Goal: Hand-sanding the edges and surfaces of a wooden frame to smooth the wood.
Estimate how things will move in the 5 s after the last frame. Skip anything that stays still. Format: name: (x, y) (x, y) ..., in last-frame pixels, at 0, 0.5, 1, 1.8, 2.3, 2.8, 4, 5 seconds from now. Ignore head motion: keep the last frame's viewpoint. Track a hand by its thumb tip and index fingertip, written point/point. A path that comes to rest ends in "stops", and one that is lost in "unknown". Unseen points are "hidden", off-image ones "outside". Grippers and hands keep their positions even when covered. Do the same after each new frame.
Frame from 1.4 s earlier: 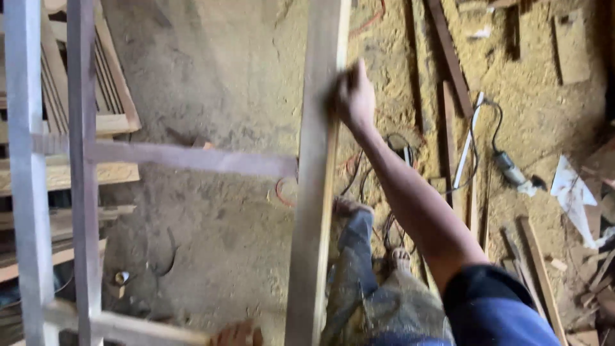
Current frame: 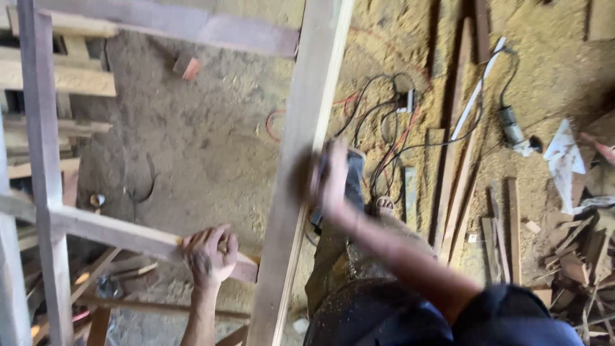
small dark sanding block: (316, 177) (314, 195) (323, 122) outside outside outside outside outside
right hand: (341, 152)/(335, 150) (323, 169)/(320, 179) (343, 91)/(331, 121) outside outside outside outside outside

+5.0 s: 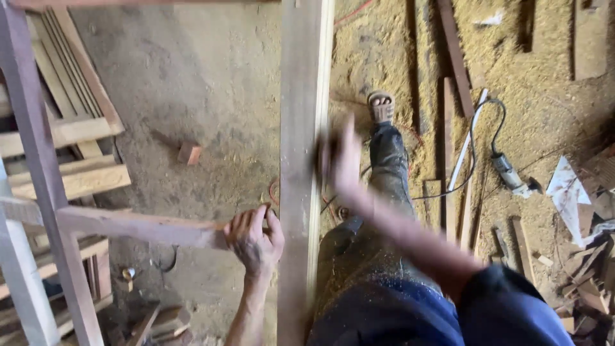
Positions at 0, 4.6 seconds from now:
small dark sanding block: (325, 160) outside
left hand: (271, 209)/(269, 204) outside
right hand: (344, 120)/(327, 153) outside

